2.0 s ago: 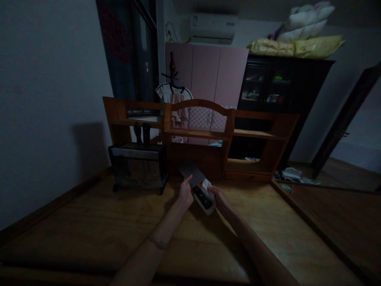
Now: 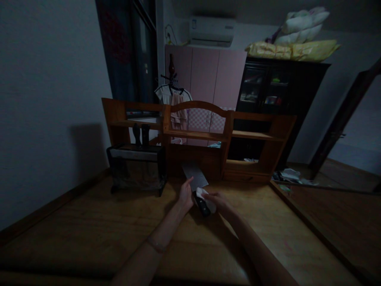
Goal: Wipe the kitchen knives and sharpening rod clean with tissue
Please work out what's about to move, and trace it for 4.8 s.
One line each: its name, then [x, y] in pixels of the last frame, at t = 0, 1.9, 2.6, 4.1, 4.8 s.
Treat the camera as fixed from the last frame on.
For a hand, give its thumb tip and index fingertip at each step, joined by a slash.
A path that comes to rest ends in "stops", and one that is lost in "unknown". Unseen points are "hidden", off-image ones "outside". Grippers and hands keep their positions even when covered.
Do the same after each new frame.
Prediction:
left hand: [194, 178]/[199, 179] [194, 178]/[198, 180] [195, 178]/[200, 178] [187, 176]/[196, 176] [186, 175]/[195, 175]
right hand: [204, 195]/[204, 199] [201, 196]/[202, 198] [200, 198]/[202, 198] [204, 197]/[205, 205] [200, 193]/[196, 197]

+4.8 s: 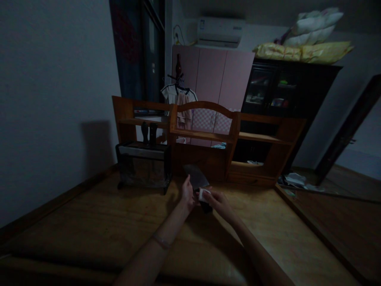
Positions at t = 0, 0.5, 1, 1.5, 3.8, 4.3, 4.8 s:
steel cleaver with black handle: [199, 183] [202, 183] [203, 185] [201, 186] [202, 184] [208, 187] [212, 185]
white tissue: [204, 195] [206, 190] [204, 199] [212, 184] [213, 205] [213, 208] [214, 211]
right hand: [206, 193]/[201, 197] [210, 190]/[204, 183] [205, 195]/[198, 201] [216, 186]/[212, 178] [206, 192]/[207, 199] [204, 196]/[206, 201] [212, 187]/[208, 190]

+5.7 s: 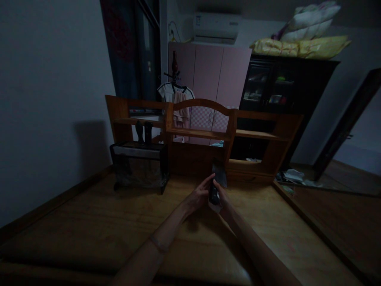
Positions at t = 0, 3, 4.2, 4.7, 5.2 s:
steel cleaver with black handle: [217, 181] hidden hidden hidden [193, 191]
white tissue: [214, 207] [202, 198] [198, 179] [198, 192] [206, 191]
right hand: [214, 182]/[210, 182] [205, 194]/[203, 198] [203, 194]/[196, 182] [205, 196]/[202, 204] [210, 186]/[207, 192]

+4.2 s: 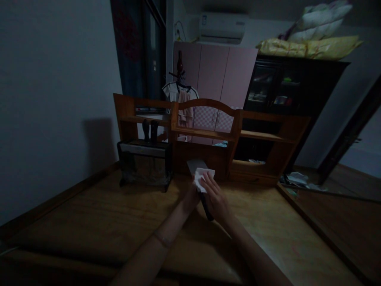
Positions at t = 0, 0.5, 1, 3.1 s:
steel cleaver with black handle: hidden hidden [197, 191] [190, 186]
white tissue: [203, 178] [202, 191] [210, 191] [198, 187]
right hand: [208, 194]/[201, 182] [209, 195]/[206, 203] [215, 186]/[211, 191] [205, 194]/[199, 196]

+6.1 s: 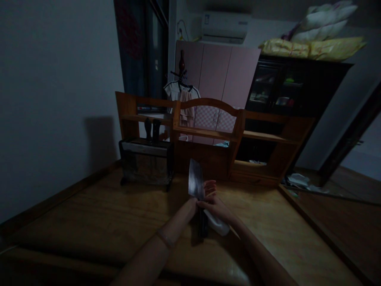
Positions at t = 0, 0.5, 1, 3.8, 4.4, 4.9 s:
steel cleaver with black handle: [197, 189] [199, 187] [220, 183] [219, 179] [170, 117] [159, 93]
white tissue: [218, 225] [218, 225] [221, 213] [238, 220] [233, 217] [232, 216]
right hand: [200, 203]/[201, 209] [201, 202]/[198, 198] [215, 188]/[212, 184] [234, 176]/[223, 190] [231, 182]/[223, 189] [229, 185]/[220, 191]

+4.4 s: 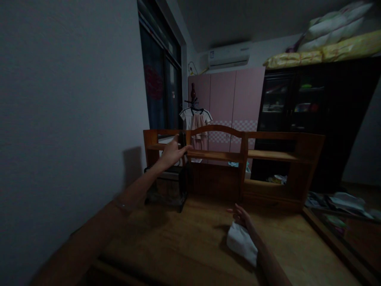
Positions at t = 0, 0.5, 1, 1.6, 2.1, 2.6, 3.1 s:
steel cleaver with black handle: [178, 154] [170, 138] [166, 149] [168, 153] [170, 155] [165, 173] hidden
left hand: [193, 149]/[190, 145] [170, 119]/[161, 114] [165, 130]/[157, 126] [171, 136]/[161, 130] [173, 140]/[164, 135] [173, 160]/[165, 155] [172, 163]/[162, 161]

